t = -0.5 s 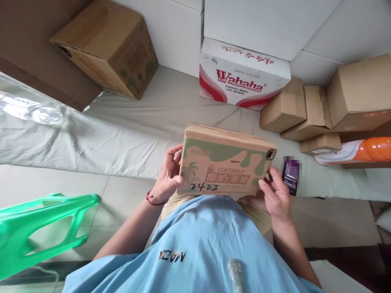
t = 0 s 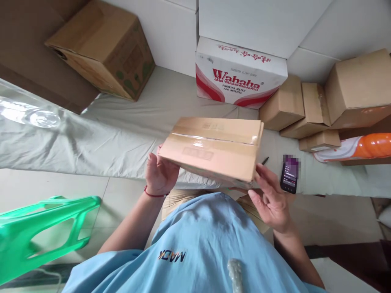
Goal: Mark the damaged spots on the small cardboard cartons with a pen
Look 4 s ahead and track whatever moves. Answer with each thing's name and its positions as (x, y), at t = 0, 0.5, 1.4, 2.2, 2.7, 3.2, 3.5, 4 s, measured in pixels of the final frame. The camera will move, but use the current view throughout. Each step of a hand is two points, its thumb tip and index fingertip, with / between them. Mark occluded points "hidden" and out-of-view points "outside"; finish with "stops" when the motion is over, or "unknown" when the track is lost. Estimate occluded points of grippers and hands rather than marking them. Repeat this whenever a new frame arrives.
coconut-print cardboard carton marked 2422: (213, 151) (209, 164) (242, 156) (237, 165) (225, 153) (206, 162) stops
black pen with clear barrel: (265, 161) (265, 161) (265, 161) (265, 161) (265, 161) (265, 161) (260, 168) (256, 163)
right hand: (250, 193)/(255, 177) (257, 200)/(268, 167) (271, 179)/(289, 157) (261, 205)/(252, 203) (256, 181)/(268, 160) (248, 175)/(246, 159) (266, 171)/(258, 159) (261, 164)/(255, 159)

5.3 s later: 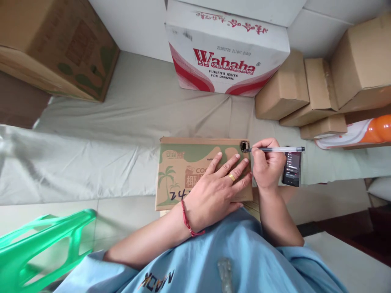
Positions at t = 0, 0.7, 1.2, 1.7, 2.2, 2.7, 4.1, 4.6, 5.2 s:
black pen with clear barrel: (276, 150) (272, 147) (276, 152) (275, 156) (272, 164) hidden (253, 155) stops
left hand: (242, 206)/(252, 175) (241, 205)/(252, 174) (242, 205)/(252, 175) (242, 205)/(252, 174) (239, 201)/(252, 174) (234, 200)/(250, 176) (234, 198)/(250, 177) (189, 183)/(192, 170) (174, 174)/(168, 154)

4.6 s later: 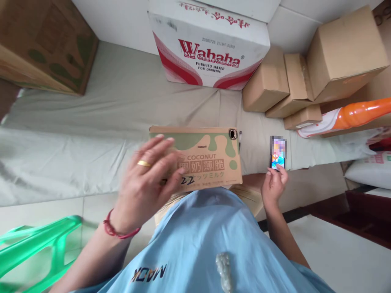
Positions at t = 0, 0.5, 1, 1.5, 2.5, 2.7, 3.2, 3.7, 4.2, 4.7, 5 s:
coconut-print cardboard carton marked 2422: (197, 158) (194, 160) (169, 160) (194, 155) (194, 153) (195, 153) (196, 155) (195, 156) stops
black smartphone: (278, 154) (278, 154) (278, 154) (278, 154) (276, 155) (276, 156) (269, 156) (260, 153) (241, 147) stops
left hand: (181, 168)/(183, 155) (165, 161)/(158, 144) (131, 160)/(138, 148) (164, 167)/(149, 150) (209, 170)/(213, 155) stops
right hand: (269, 172)/(266, 169) (245, 174)/(240, 156) (224, 192)/(222, 170) (271, 159)/(293, 159) (265, 158)/(279, 158) (264, 159)/(278, 159) (258, 163)/(275, 158) (243, 159)/(266, 148) (227, 155)/(251, 144) (227, 154)/(250, 143) (230, 156)/(254, 145)

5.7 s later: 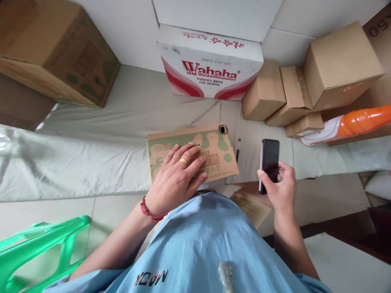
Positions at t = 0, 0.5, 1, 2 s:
coconut-print cardboard carton marked 2422: (192, 158) (192, 158) (192, 158) (194, 172)
black smartphone: (269, 165) (231, 149) (249, 151) (273, 165)
left hand: (203, 172)/(206, 161) (203, 172)/(205, 161) (204, 172)/(206, 161) (199, 194)/(206, 185)
right hand: (259, 170)/(274, 165) (218, 162)/(241, 147) (236, 159)/(258, 149) (233, 167)/(229, 142)

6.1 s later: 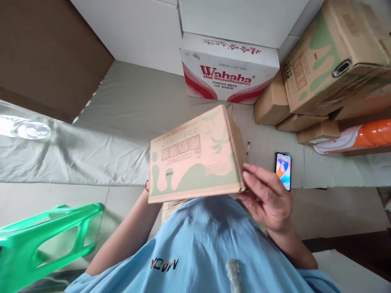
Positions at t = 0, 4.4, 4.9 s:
coconut-print cardboard carton: (197, 155) (239, 155) (212, 157)

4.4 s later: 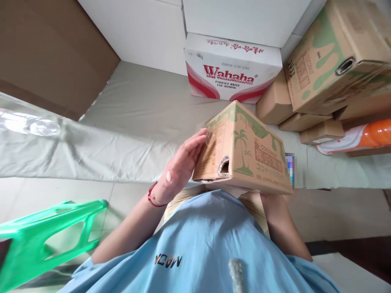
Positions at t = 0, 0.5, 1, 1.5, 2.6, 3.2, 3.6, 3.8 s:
coconut-print cardboard carton: (241, 151) (215, 152) (224, 157) (250, 142) (257, 138) stops
black pen with clear barrel: hidden (253, 146) hidden hidden (356, 176) (357, 176) (367, 177) (358, 176)
left hand: (174, 180)/(207, 139) (201, 198)/(208, 156) (217, 201)/(235, 175) (244, 180)/(257, 173) (256, 172)/(271, 170) stops

